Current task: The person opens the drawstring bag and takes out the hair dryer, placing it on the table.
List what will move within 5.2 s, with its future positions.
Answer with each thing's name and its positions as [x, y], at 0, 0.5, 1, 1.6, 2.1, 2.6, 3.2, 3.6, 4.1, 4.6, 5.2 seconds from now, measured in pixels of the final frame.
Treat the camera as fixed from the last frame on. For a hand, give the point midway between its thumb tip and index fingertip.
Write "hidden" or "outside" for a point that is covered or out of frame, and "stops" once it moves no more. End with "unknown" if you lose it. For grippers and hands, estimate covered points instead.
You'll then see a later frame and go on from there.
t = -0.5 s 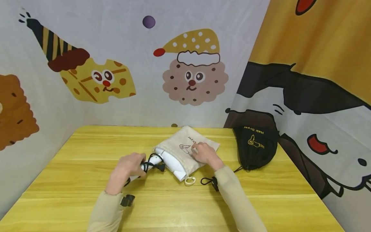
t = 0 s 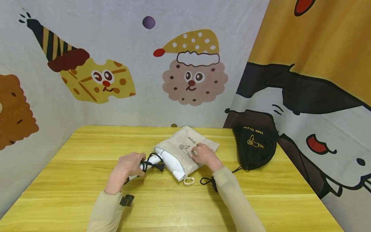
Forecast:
white hair dryer: [164, 160] [163, 161] [163, 161] [163, 161] [163, 161] [162, 161] [161, 161] [159, 163] [159, 165] [158, 169] [142, 143]
left hand: [145, 170] [143, 170] [143, 170] [143, 171] [143, 172] [142, 171] [141, 171] [139, 172] [138, 175] [134, 180] [126, 162]

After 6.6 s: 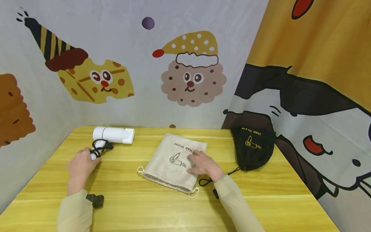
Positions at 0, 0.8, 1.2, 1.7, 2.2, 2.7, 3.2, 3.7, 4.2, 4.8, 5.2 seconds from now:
beige drawstring bag: [176, 161] [174, 162] [175, 162] [176, 163] [174, 162] [166, 156] [157, 152] [155, 152] stops
black drawstring bag: [253, 147] [253, 147] [253, 147] [253, 145] [253, 146] [252, 146] [245, 147] [230, 147] [217, 146] [205, 145] [200, 144]
left hand: [93, 156] [154, 151] [169, 170] [170, 175] [169, 175] [162, 168] [155, 164] [151, 162] [159, 157] [188, 159] [195, 164]
right hand: [187, 165] [186, 165] [190, 161] [240, 144] [245, 148] [246, 152] [240, 153] [225, 153] [211, 153] [200, 153] [196, 154]

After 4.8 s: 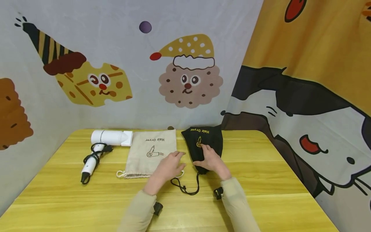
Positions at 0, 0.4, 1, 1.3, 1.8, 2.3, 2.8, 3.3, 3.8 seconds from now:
left hand: [186, 159] [194, 164] [195, 166] [197, 164] [196, 166] [194, 166] [194, 165] stops
right hand: [198, 154] [195, 155] [199, 164] [200, 164] [202, 163] [204, 163] [206, 161] stops

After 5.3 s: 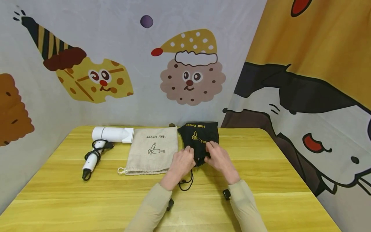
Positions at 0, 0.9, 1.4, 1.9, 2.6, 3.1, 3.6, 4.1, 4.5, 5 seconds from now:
left hand: [193, 157] [193, 157] [192, 157] [191, 156] [190, 157] [189, 156] [189, 156] [188, 157] [187, 156] [183, 155]
right hand: [209, 155] [210, 155] [209, 155] [212, 156] [214, 156] [215, 156] [216, 157] [217, 157] [217, 157] [221, 157]

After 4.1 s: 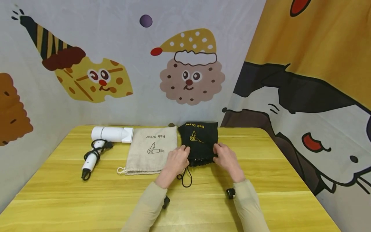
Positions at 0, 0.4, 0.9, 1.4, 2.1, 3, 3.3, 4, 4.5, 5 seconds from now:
left hand: [188, 157] [186, 155] [183, 155] [180, 156] [179, 156] [183, 158] [186, 157] [187, 159] [184, 158] [184, 158]
right hand: [216, 157] [217, 157] [220, 156] [223, 156] [226, 157] [219, 159] [207, 165] [199, 162] [195, 163] [193, 160]

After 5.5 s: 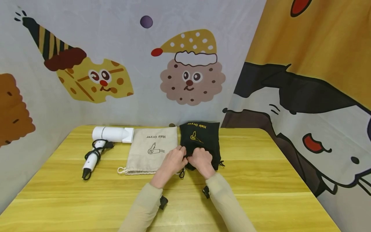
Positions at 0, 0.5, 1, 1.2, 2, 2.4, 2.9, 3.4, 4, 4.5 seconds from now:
black drawstring bag: [201, 141] [200, 142] [199, 142] [200, 143] [202, 148] [206, 150] [206, 152] stops
pink hair dryer: hidden hidden [191, 161] [192, 162] [210, 165] [219, 168] [224, 168] [224, 168] [226, 168] [228, 168]
left hand: [186, 158] [186, 159] [187, 159] [187, 159] [185, 155] [179, 148] [178, 149] [177, 152] stops
right hand: [193, 160] [194, 160] [198, 163] [201, 164] [213, 166] [219, 168] [222, 170] [224, 170] [225, 170] [228, 169]

